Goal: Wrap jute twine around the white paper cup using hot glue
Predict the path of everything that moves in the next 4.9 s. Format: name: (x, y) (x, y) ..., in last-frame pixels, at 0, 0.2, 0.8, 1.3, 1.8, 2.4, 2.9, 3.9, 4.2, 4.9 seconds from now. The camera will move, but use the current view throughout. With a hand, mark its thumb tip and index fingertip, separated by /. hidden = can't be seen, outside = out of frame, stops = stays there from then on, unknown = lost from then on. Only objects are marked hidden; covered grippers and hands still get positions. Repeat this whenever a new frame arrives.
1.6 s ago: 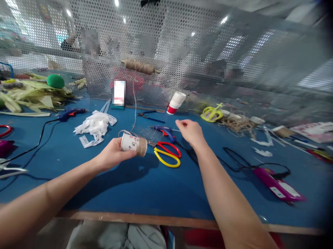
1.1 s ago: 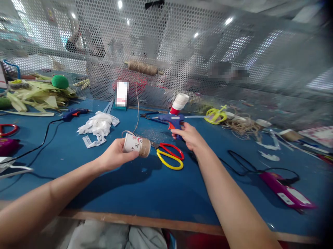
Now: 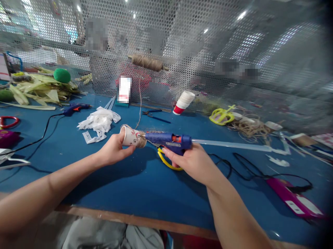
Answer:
blue hot glue gun with long glue stick: (172, 141) (172, 141) (171, 143) (171, 145) (168, 148) (170, 147) (173, 142) stops
right hand: (163, 149)/(173, 160) (164, 149)/(175, 161) (164, 149)/(165, 154) (165, 151)/(167, 157) (163, 153)/(166, 158) (165, 152)/(165, 156) (168, 147)/(166, 152) (173, 149)/(164, 151) (174, 148)/(164, 150) (172, 147)/(168, 153)

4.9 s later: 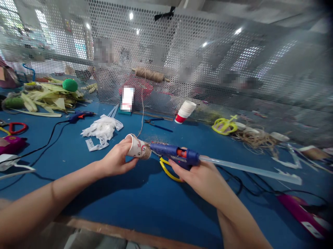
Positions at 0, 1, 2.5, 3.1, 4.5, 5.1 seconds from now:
white paper cup partly wrapped in twine: (138, 148) (137, 146) (140, 149) (143, 159) (144, 162) (137, 147)
blue hot glue gun with long glue stick: (177, 154) (177, 155) (174, 139) (177, 145) stops
strand of jute twine: (143, 115) (143, 115) (143, 115) (135, 121) (140, 124) (140, 116)
left hand: (137, 158)/(141, 156) (136, 155)/(140, 151) (138, 160)/(141, 159) (142, 170)/(145, 168) (144, 167)/(144, 163) (140, 148)/(140, 144)
right hand: (174, 158)/(169, 165) (176, 161)/(168, 166) (173, 139)/(175, 143) (147, 150)/(149, 149) (147, 148)/(149, 150) (143, 155)/(145, 144)

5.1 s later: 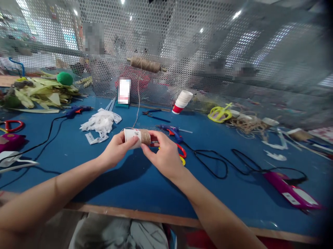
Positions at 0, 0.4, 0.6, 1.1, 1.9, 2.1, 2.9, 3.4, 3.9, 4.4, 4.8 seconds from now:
white paper cup partly wrapped in twine: (137, 137) (138, 138) (138, 137) (140, 136) (145, 153) stops
strand of jute twine: (139, 107) (140, 107) (140, 106) (140, 105) (137, 114) (137, 115) (137, 116) (137, 116) stops
left hand: (140, 137)/(140, 134) (143, 139)/(140, 135) (141, 139)/(140, 135) (142, 143)/(143, 138) (147, 166)/(146, 157) (147, 165)/(146, 155) (149, 164)/(146, 152) (150, 164)/(146, 152) (148, 162)/(146, 153) (149, 157)/(144, 150) (148, 158)/(145, 151)
right hand: (143, 144)/(145, 133) (147, 144)/(146, 135) (145, 144)/(146, 136) (151, 137)/(153, 131) (146, 140)/(147, 140) (150, 138)/(152, 138) (151, 134)/(153, 135) (154, 134)/(156, 135) (148, 137)/(151, 138) (146, 136)/(149, 139) (145, 136)/(149, 139)

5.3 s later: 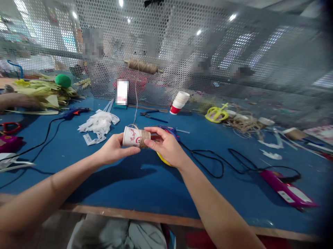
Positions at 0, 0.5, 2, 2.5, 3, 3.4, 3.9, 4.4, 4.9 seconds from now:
blue hot glue gun with long glue stick: (171, 131) (171, 131) (172, 121) (167, 138) (164, 141) (162, 145) (161, 147) stops
left hand: (140, 150)/(140, 142) (140, 147)/(137, 141) (138, 148)/(135, 145) (134, 144)/(134, 141) (134, 144)/(134, 141) (134, 143)/(133, 140) stops
right hand: (144, 141)/(143, 130) (138, 145)/(140, 135) (171, 130)/(171, 127) (158, 146)/(161, 153) (158, 148)/(162, 157) (157, 149)/(163, 154) (157, 152)/(162, 157) stops

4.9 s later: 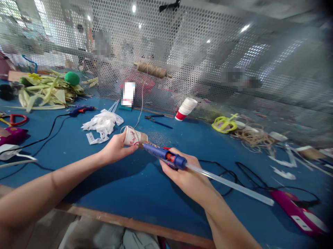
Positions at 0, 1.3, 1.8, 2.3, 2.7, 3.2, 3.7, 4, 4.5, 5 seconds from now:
white paper cup partly wrapped in twine: (135, 138) (137, 138) (137, 139) (137, 138) (137, 139) (140, 143) (136, 140) (137, 140) (142, 151) (144, 152)
blue hot glue gun with long glue stick: (167, 156) (173, 152) (173, 153) (169, 156) (173, 153) (174, 149) (181, 128) (176, 135) (177, 139) (177, 139)
strand of jute twine: (142, 109) (142, 109) (142, 109) (142, 109) (142, 109) (142, 109) (142, 109) (142, 109) (136, 110) (140, 115)
left hand: (138, 146)/(135, 144) (137, 148)/(137, 147) (138, 149)/(136, 144) (139, 148)/(136, 143) (138, 149)/(136, 144) (139, 151)/(137, 151) (137, 147)/(134, 144) (137, 149)/(135, 146) (141, 160)/(141, 155) (145, 164)/(145, 156)
right hand: (163, 159)/(165, 164) (166, 156)/(170, 161) (166, 157)/(169, 161) (163, 161)/(167, 165) (165, 158)/(171, 163) (167, 155)/(172, 164) (176, 132)/(176, 136) (175, 135)/(177, 141) (144, 141)/(144, 141) (154, 137)/(157, 138)

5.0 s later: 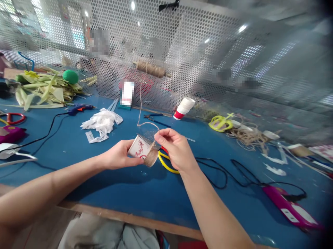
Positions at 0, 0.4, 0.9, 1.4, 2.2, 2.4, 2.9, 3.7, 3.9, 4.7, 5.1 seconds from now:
white paper cup partly wrapped in twine: (144, 150) (144, 150) (143, 149) (137, 139) (138, 142) (138, 142) (137, 140) (134, 140) (134, 140) (136, 142) (137, 139)
blue hot glue gun with long glue stick: (177, 136) (177, 136) (177, 136) (177, 136) (177, 136) (177, 136) (177, 136) (177, 136) (177, 136) (174, 136) (179, 123)
left hand: (144, 162)/(145, 154) (144, 162)/(144, 154) (144, 159)/(143, 150) (141, 146)/(140, 136) (141, 147)/(140, 140) (140, 147)/(139, 140) (141, 144)/(140, 137) (138, 141)/(136, 137) (138, 145)/(138, 139) (139, 149)/(137, 146) (137, 149)/(135, 149)
right hand: (153, 135)/(156, 136) (151, 137)/(154, 139) (150, 135)/(149, 140) (142, 147)/(145, 135) (143, 149)/(145, 132) (142, 149)/(144, 132) (141, 150)/(145, 132) (139, 153)/(144, 143) (143, 151)/(146, 146) (174, 139)/(175, 139) (175, 134)/(175, 131)

